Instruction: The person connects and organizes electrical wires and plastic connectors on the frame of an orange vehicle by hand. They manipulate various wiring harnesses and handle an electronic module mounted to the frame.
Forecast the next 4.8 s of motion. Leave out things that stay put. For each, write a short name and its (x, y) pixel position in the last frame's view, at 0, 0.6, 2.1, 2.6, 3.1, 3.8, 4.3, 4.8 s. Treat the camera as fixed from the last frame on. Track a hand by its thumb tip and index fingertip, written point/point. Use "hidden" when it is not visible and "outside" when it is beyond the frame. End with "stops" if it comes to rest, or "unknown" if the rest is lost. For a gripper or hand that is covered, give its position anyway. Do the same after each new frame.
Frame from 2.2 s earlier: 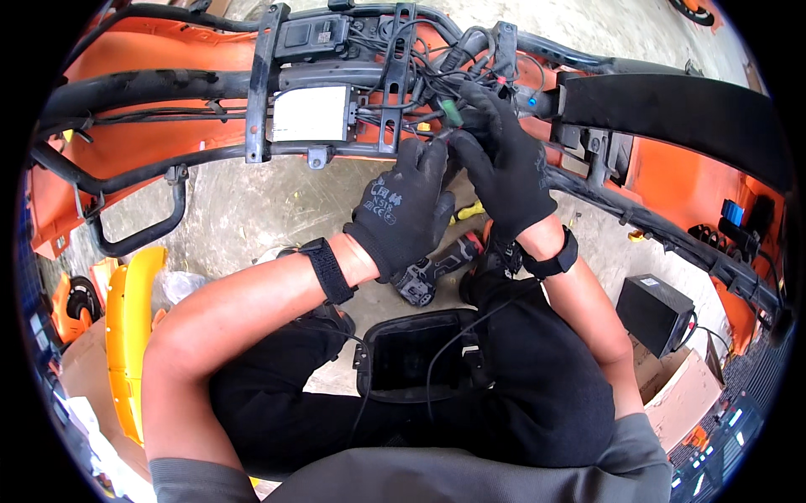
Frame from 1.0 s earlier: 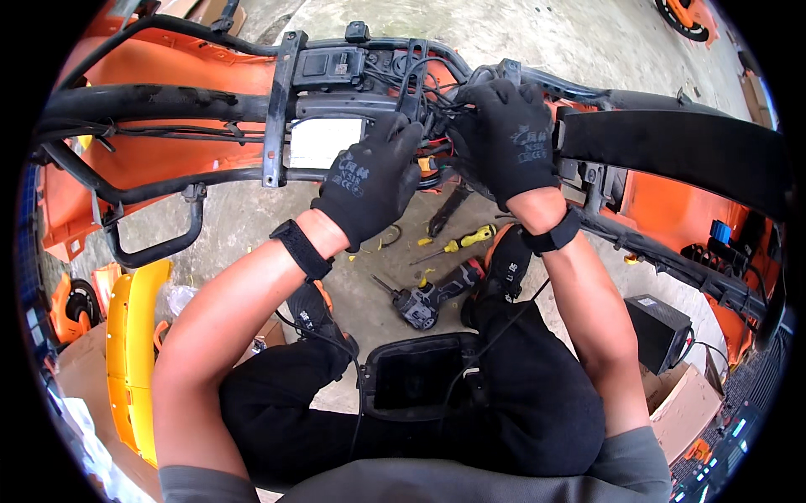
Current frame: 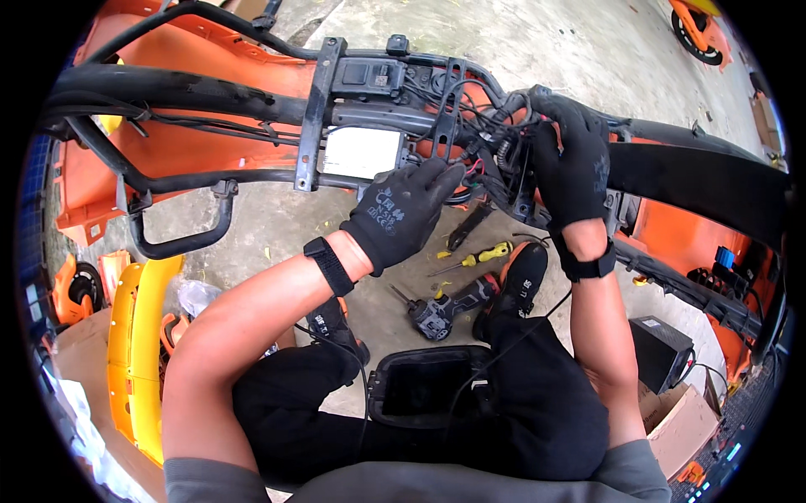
left hand: (431, 205)/(456, 172) (346, 125)/(350, 121) (372, 140)/(381, 121) (371, 123)/(375, 118) (369, 125)/(376, 119) (370, 118)/(372, 109) stops
right hand: (542, 128)/(534, 103) (470, 177)/(464, 163) (469, 175)/(462, 163) (472, 176)/(466, 164) stops

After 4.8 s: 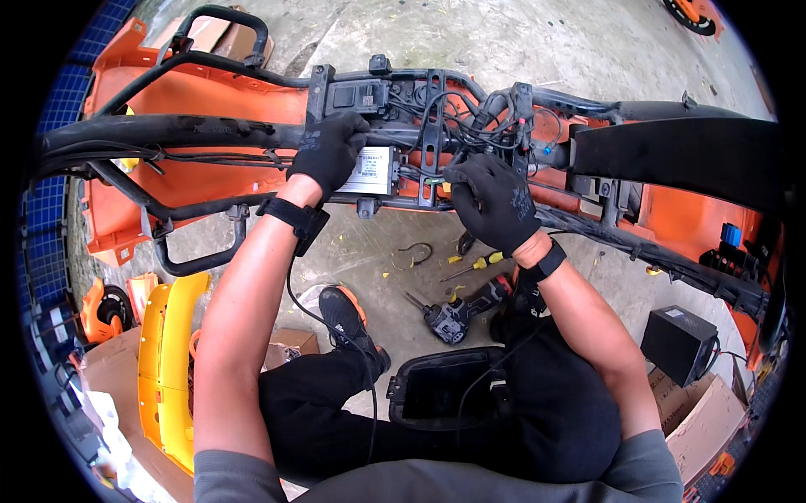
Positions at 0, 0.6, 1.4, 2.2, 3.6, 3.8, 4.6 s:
left hand: (362, 137)/(362, 130) (361, 137)/(368, 130) (363, 137)/(369, 130) (362, 137)/(367, 130) (347, 128)/(352, 117) (308, 127)/(313, 121) (378, 138)/(380, 127)

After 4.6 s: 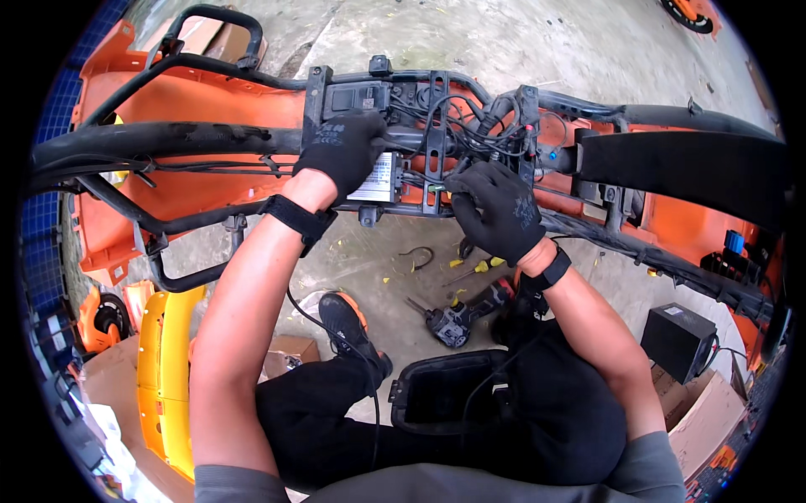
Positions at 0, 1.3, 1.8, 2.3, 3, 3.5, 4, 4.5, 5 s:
black cable bundle with red-tipped connectors: (509, 132) (509, 132) (509, 132) (509, 132) (509, 132) (509, 132) (509, 132) (507, 132) (416, 67)
wire with green connector: (436, 187) (435, 189) (436, 189) (434, 188) (433, 188) (469, 193) (469, 193) hidden hidden
left hand: (378, 142)/(380, 131) (364, 145)/(367, 137) (371, 138)/(372, 127) (405, 123)/(413, 85) (429, 108)/(433, 99) (409, 240)/(416, 230) (441, 197)/(444, 177) (471, 146)/(490, 118) (422, 82)/(426, 83)
right hand: (464, 197)/(458, 184) (461, 199)/(457, 184) (463, 199)/(459, 185) (461, 202)/(456, 187) (464, 204)/(459, 191) (518, 195)/(514, 178) (524, 189)/(519, 171) stops

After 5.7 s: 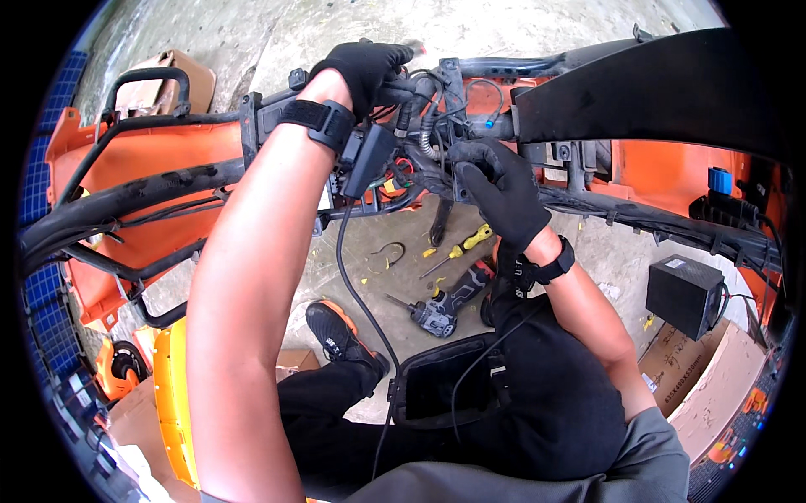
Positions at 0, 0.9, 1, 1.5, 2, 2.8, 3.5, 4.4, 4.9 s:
black cable bundle with red-tipped connectors: (405, 53) (437, 70) (437, 70) (437, 70) (433, 83) (433, 119) (431, 130) (437, 127) (439, 133)
left hand: (408, 64)/(405, 66) (406, 138)/(392, 129) (411, 144)/(393, 134) (410, 140)/(390, 143) (416, 150)/(412, 141) (411, 166)/(413, 141) (416, 173)/(425, 152) (428, 160)/(415, 139) (427, 159)/(412, 141)
right hand: (465, 170)/(455, 156) (470, 170)/(460, 157) (469, 169)/(460, 156) (468, 168)/(459, 155) (433, 113)/(444, 108) (470, 113)/(448, 102) (457, 134)/(452, 116) (462, 103)/(455, 108) (462, 102)/(455, 110)

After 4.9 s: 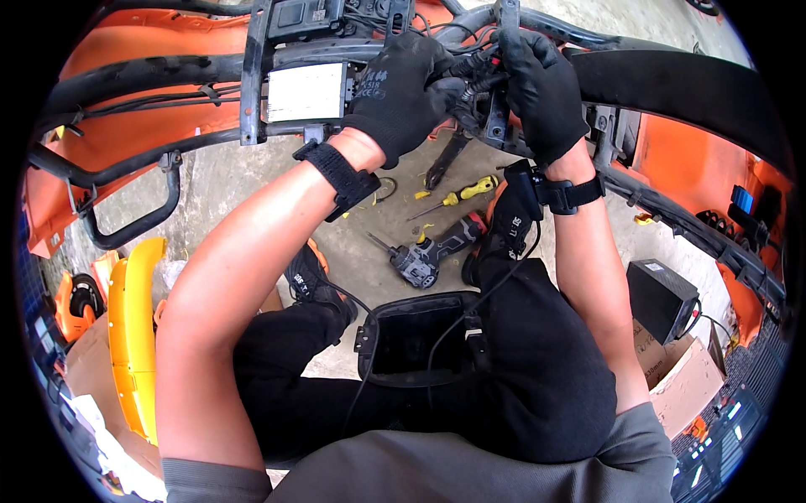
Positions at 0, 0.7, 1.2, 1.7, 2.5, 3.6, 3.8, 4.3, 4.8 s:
left hand: (452, 87)/(439, 65) (454, 88)/(441, 64) (452, 86)/(437, 67) (453, 93)/(441, 64) (452, 88)/(442, 64) (460, 91)/(443, 67) (452, 87)/(444, 68) (452, 93)/(444, 68) (456, 102)/(456, 77)
right hand: (509, 38)/(495, 45) (509, 38)/(495, 40) (510, 34)/(493, 42) (507, 40)/(495, 43) (512, 42)/(496, 43) (512, 42)/(498, 45) (514, 37)/(498, 43) (508, 51)/(512, 28) (469, 103)/(470, 82)

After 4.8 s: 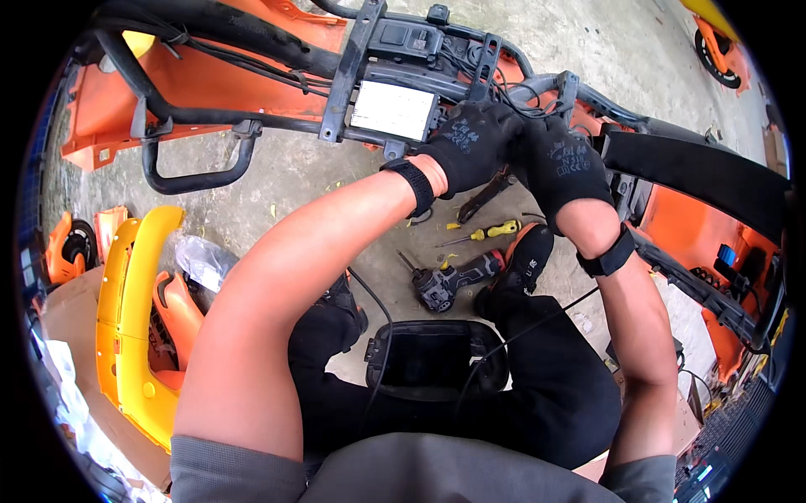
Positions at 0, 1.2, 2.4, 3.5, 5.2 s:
black cable bundle with red-tipped connectors: hidden (564, 148) (560, 236) (604, 234) (619, 212)
right hand: (524, 154)/(527, 136) (563, 171)/(563, 148) (553, 241)/(561, 230) (592, 222)/(590, 212) (639, 223)/(615, 201)

